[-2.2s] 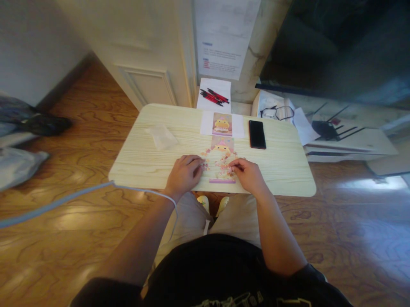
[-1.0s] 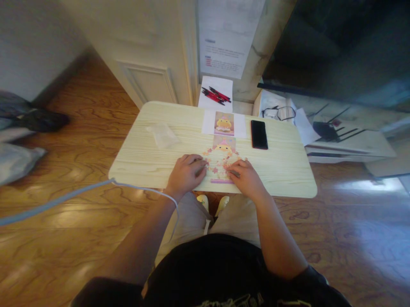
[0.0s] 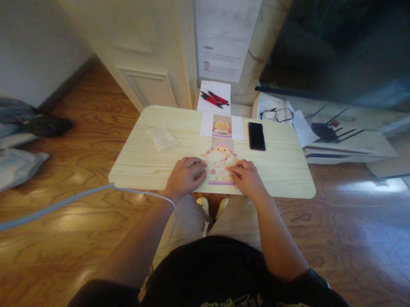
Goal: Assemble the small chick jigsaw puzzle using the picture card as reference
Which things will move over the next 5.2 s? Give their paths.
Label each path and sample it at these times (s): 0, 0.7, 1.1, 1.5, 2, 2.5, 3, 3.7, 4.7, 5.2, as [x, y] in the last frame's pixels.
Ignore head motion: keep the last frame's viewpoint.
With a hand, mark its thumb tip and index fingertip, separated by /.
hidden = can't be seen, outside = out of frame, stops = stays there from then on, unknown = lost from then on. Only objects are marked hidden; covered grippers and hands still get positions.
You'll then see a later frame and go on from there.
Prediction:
right hand: [233, 173]/[227, 170] [242, 164]/[234, 158] [247, 163]/[238, 159] [244, 166]/[238, 163] [240, 166]/[238, 165] [218, 164]/[218, 163] [222, 164]/[218, 163] [233, 165]/[227, 163] [232, 170]/[230, 168] [228, 166]/[224, 163]

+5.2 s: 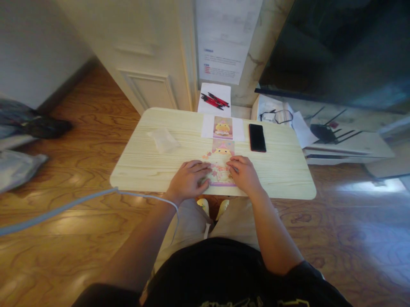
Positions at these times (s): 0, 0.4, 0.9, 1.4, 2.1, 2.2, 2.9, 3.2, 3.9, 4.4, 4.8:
left hand: [208, 181]/[214, 172] [207, 176]/[209, 166] [205, 170]/[204, 157] [191, 167]/[191, 153] [194, 167]/[193, 152] [196, 167]/[195, 152] [208, 166]/[209, 158] [219, 170]/[225, 162] [223, 173]/[229, 163] [229, 174]/[235, 165] [210, 172]/[215, 165]
right hand: [229, 167]/[225, 165] [234, 169]/[227, 165] [214, 163]/[204, 156] [218, 163]/[207, 159] [207, 160]/[199, 155] [219, 160]/[209, 153] [260, 172]/[249, 163] [249, 172]/[238, 164] [247, 172]/[238, 163] [248, 168]/[242, 163] [239, 165]/[231, 162]

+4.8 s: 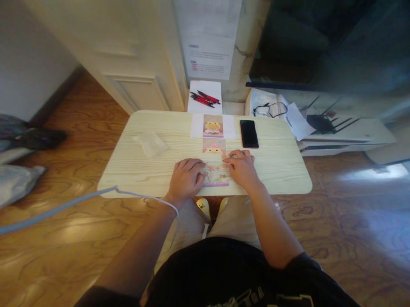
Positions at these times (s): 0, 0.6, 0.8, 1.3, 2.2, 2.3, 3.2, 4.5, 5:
small light pink jigsaw piece: hidden hidden hidden hidden hidden hidden [233, 161] [217, 164] [216, 163]
left hand: [201, 173]/[206, 165] [192, 173]/[199, 166] [194, 174]/[200, 166] [191, 173]/[198, 170] [193, 174]/[200, 170] [193, 175]/[200, 169] [198, 175]/[202, 167] [201, 173]/[203, 169] [198, 171]/[202, 167]
right hand: [230, 164]/[223, 162] [219, 163]/[205, 161] [220, 164]/[209, 162] [216, 166]/[206, 167] [214, 166]/[207, 166] [217, 165]/[210, 165] [239, 165]/[232, 163] [222, 167]/[219, 165] [223, 182]/[208, 180]

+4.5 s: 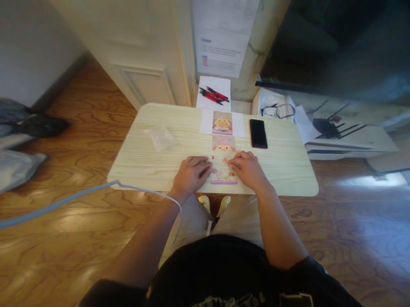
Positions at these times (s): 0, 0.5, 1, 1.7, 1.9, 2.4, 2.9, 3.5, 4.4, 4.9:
left hand: [210, 170]/[212, 166] [207, 167]/[211, 163] [209, 169]/[212, 165] [212, 171]/[214, 166] [230, 176]/[234, 170] [248, 183]/[249, 174] [249, 182]/[250, 171] [223, 185]/[226, 179] [216, 183]/[219, 173] [242, 181]/[242, 170]
right hand: [231, 165]/[227, 163] [231, 180]/[217, 177] [231, 182]/[217, 177] [259, 178]/[245, 169] [263, 173]/[253, 167] [256, 170]/[253, 168] [255, 172]/[255, 173] [237, 172]/[238, 175] [243, 176]/[236, 168] [251, 176]/[246, 166]

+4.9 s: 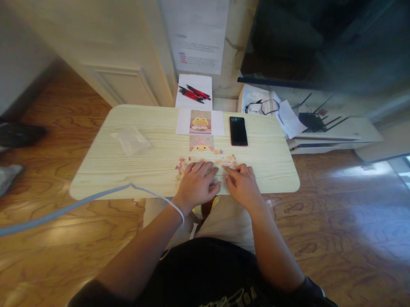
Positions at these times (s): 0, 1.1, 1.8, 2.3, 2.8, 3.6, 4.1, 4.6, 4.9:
left hand: [219, 183]/[220, 171] [226, 176]/[226, 165] [224, 173]/[222, 162] [226, 173]/[225, 161] [191, 170]/[190, 158] [176, 172]/[178, 169] stops
right hand: [230, 177]/[224, 167] [236, 169]/[232, 160] [238, 168]/[234, 159] [240, 169]/[238, 161] [240, 165]/[237, 158] [203, 173]/[197, 170] [203, 174]/[199, 172] [206, 173]/[200, 170] [205, 172]/[197, 173]

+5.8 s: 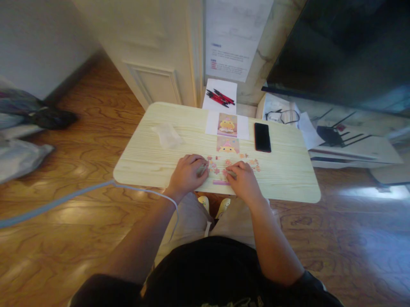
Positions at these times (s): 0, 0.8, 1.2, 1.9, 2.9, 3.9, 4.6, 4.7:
left hand: [207, 170]/[208, 165] [208, 169]/[208, 164] [207, 169]/[207, 164] [207, 169]/[208, 165] [193, 165]/[198, 161] [197, 169]/[205, 166] [208, 171]/[207, 163] [209, 171]/[207, 164]
right hand: [228, 173]/[225, 171] [235, 168]/[233, 167] [229, 165]/[224, 164] [234, 166]/[240, 154] [229, 175]/[221, 168] [219, 180]/[212, 171] [219, 175]/[213, 166] [219, 176]/[213, 167]

